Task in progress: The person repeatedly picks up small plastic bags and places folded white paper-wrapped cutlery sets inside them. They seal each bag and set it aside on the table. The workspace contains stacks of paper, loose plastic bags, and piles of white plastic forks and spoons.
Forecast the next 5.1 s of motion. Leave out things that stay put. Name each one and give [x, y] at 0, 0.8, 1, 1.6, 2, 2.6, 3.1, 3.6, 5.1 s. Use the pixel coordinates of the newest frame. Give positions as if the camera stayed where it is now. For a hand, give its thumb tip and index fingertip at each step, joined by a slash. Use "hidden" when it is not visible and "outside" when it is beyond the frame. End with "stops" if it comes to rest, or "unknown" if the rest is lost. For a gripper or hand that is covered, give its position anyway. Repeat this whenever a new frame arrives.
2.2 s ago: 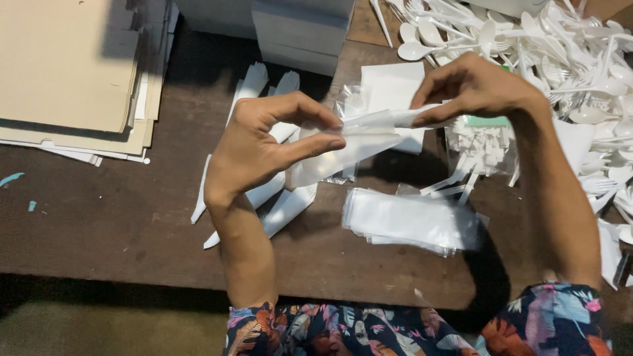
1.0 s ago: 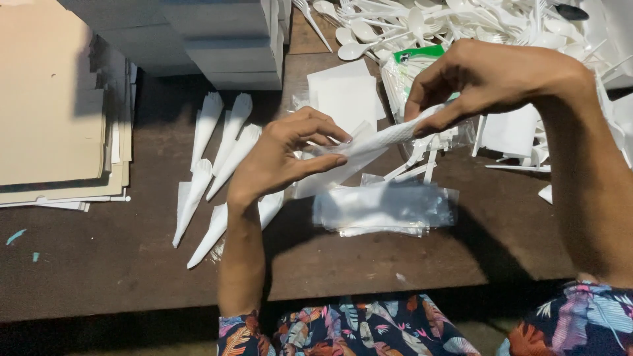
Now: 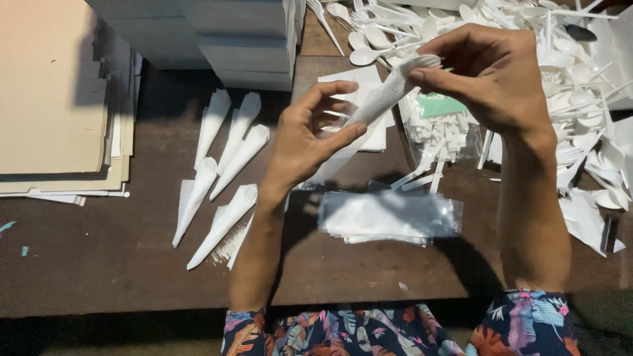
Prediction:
small clear plastic bag: [344, 146] [347, 140] [346, 139] [359, 135] [366, 136] [383, 137] [380, 131] [378, 135] [378, 153]
white paper-wrapped cutlery set: [374, 107] [360, 123] [357, 123] [364, 128] [363, 134] [383, 138] [379, 134] [376, 139] [378, 155]
paper-wrapped toothpick: [437, 175] [437, 175] [437, 175] [437, 175] [437, 175] [437, 175] [435, 174] [475, 158] [386, 138]
left hand: [366, 130]/[354, 89] [372, 131]/[358, 90] [370, 129]/[356, 91] [361, 148]/[357, 116] [357, 164]/[352, 114] [378, 160]/[369, 143] [368, 158]/[361, 138] [363, 161]/[356, 143] [369, 174]/[364, 156]
right hand: [412, 83]/[418, 58] [393, 123]/[387, 108] [388, 136]/[381, 111] [399, 115]/[402, 109] [419, 120]/[422, 111] [453, 125]/[456, 109] [432, 173]/[438, 175] [498, 169]/[496, 153] [417, 131]/[426, 102]

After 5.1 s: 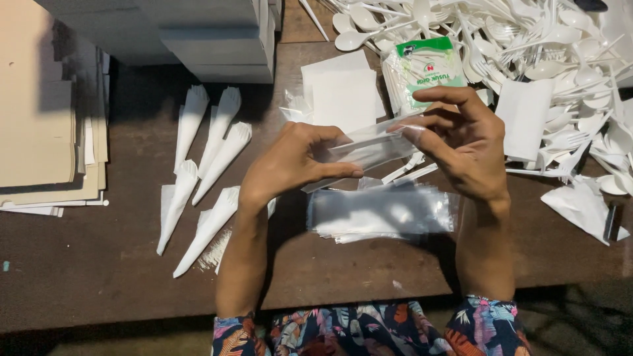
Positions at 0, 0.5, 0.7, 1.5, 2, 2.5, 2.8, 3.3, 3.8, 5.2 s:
small clear plastic bag: [366, 154] [388, 148] [405, 140] [426, 120] [423, 133] [413, 127] [422, 123] [416, 133] [383, 111] [301, 135]
white paper-wrapped cutlery set: [366, 156] [388, 151] [405, 143] [433, 130] [428, 140] [419, 137] [427, 133] [420, 138] [386, 116] [304, 130]
paper-wrapped toothpick: [374, 137] [381, 141] [395, 137] [410, 141] hidden hidden hidden hidden hidden hidden
left hand: [357, 177]/[353, 155] [386, 173]/[384, 152] [402, 168]/[401, 141] [405, 169]/[408, 148] [404, 155]/[405, 128] [388, 175]/[406, 133] [394, 176]/[403, 131] [404, 169]/[402, 124] [366, 156]/[359, 140] [221, 238]/[220, 234]
right hand: [407, 130]/[416, 97] [427, 121]/[451, 63] [419, 122]/[443, 67] [449, 112]/[467, 81] [446, 122]/[454, 91] [439, 115]/[453, 82] [449, 114]/[467, 84] [442, 122]/[456, 91] [418, 98]/[424, 72] [250, 215]/[251, 200]

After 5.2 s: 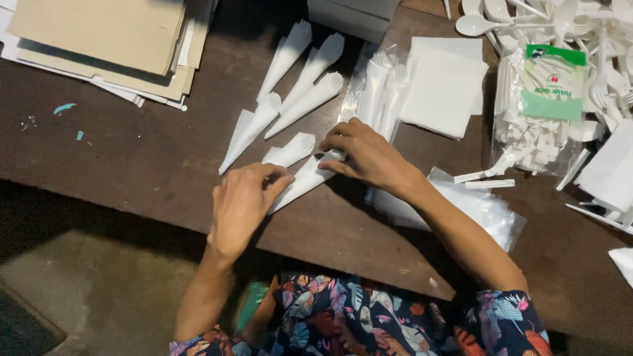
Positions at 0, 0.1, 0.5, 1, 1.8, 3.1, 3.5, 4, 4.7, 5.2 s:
white paper-wrapped cutlery set: [307, 178] [307, 177] [308, 177] [313, 178] [323, 183] [505, 151] [516, 152] [513, 155] [465, 148] [510, 152]
left hand: [289, 177]/[287, 174] [298, 179]/[292, 172] [312, 185]/[300, 168] [312, 181]/[304, 170] [317, 185]/[321, 179] [459, 150]/[457, 143] [468, 150]/[470, 142] [464, 153]/[471, 133] [450, 190]/[450, 181] [441, 195]/[441, 190]
right hand: [320, 166]/[324, 152] [317, 172]/[321, 161] [318, 173]/[322, 169] [320, 175]/[321, 163] [324, 180]/[329, 173] [469, 177]/[471, 170] [469, 141]/[466, 145] [475, 154]/[481, 134] [458, 156]/[455, 148] [473, 156]/[470, 140]

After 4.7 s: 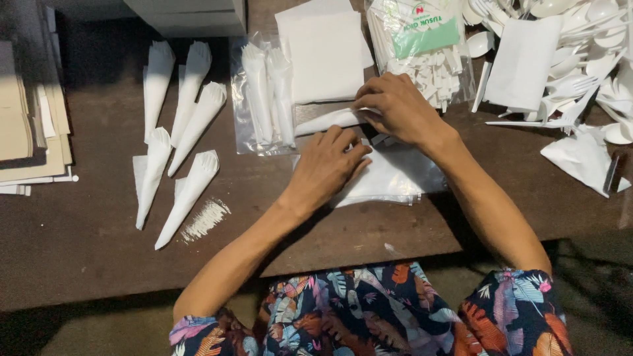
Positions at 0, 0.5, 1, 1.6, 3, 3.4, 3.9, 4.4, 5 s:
white paper-wrapped cutlery set: [336, 120] [340, 121] [304, 143] stops
small clear plastic bag: [381, 173] [383, 175] [362, 126] [318, 125] [343, 125] [332, 127] [323, 120] [321, 134] [292, 121]
left hand: [364, 157]/[359, 148] [355, 166]/[353, 161] [332, 140]/[331, 103] [341, 118]/[315, 44] [333, 101]/[347, 90] [326, 104]/[331, 93] [325, 98]/[339, 91] [340, 158]/[340, 64] [301, 133]/[299, 89]
right hand: [365, 118]/[359, 112] [363, 119]/[355, 104] [389, 131]/[387, 119] [340, 119]/[346, 99] [357, 100]/[365, 64] [367, 120]/[371, 95] [358, 140]/[356, 112] [359, 137]/[361, 131] [360, 102]/[356, 72]

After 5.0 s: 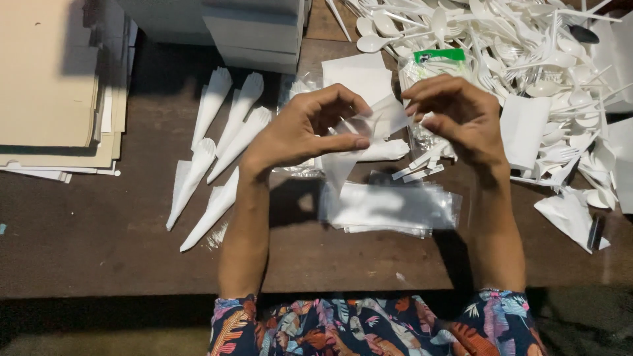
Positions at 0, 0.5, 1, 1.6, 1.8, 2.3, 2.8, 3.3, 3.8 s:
white paper-wrapped cutlery set: [374, 151] [372, 150] [375, 152] [478, 141] [457, 153] [447, 161] [409, 144] [394, 127] [379, 117]
small clear plastic bag: [356, 138] [349, 143] [349, 144] [348, 154] [353, 161] [349, 174] [375, 158] [366, 154] [362, 136]
left hand: [368, 147]/[372, 113] [364, 154]/[367, 116] [365, 160]/[369, 119] [339, 179]/[358, 133] [344, 187]/[366, 141] [356, 194]/[379, 146] [379, 183]/[398, 125] [391, 145]/[398, 126] [388, 121]/[387, 90]
right hand: [406, 133]/[407, 110] [370, 153]/[378, 129] [376, 155]/[379, 144] [516, 159]/[506, 143] [512, 175]/[503, 159] [484, 174]/[468, 158] [436, 147]/[427, 111] [428, 126]/[399, 64] [415, 105]/[418, 59]

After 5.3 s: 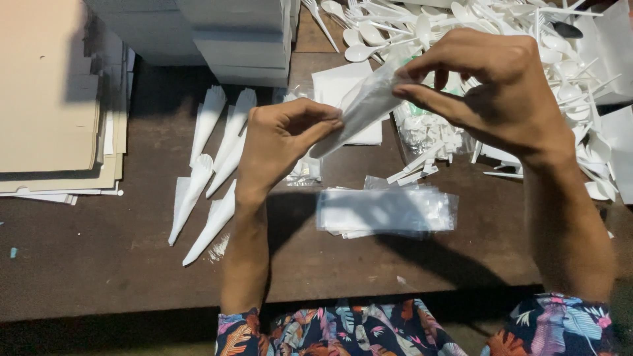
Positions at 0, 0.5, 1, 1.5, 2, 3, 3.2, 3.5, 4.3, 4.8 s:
white paper-wrapped cutlery set: [362, 107] [363, 111] [366, 108] [366, 111] [371, 127] [371, 133] [371, 134] [372, 133] [367, 133] [362, 135]
small clear plastic bag: [358, 111] [360, 113] [362, 111] [362, 114] [369, 130] [365, 136] [366, 137] [367, 135] [364, 135] [359, 136]
paper-wrapped toothpick: hidden hidden [414, 172] [419, 164] [521, 71] [471, 65] [455, 71] [422, 88] [381, 103] [351, 116]
left hand: [338, 127]/[336, 111] [352, 144]/[342, 96] [349, 138]/[344, 116] [346, 142]/[345, 119] [349, 156]/[349, 128] [352, 159]/[355, 130] [354, 160]/[357, 132] [353, 160]/[355, 130] [354, 155]/[356, 134] [359, 147]/[362, 127]
right hand: [395, 97]/[403, 77] [399, 100]/[404, 89] [438, 176]/[420, 163] [427, 169]/[420, 155] [506, 82]/[559, 41] [464, 62]/[504, 22] [454, 67]/[494, 24] [446, 68]/[463, 50] [422, 95]/[419, 83] [400, 89]/[376, 90]

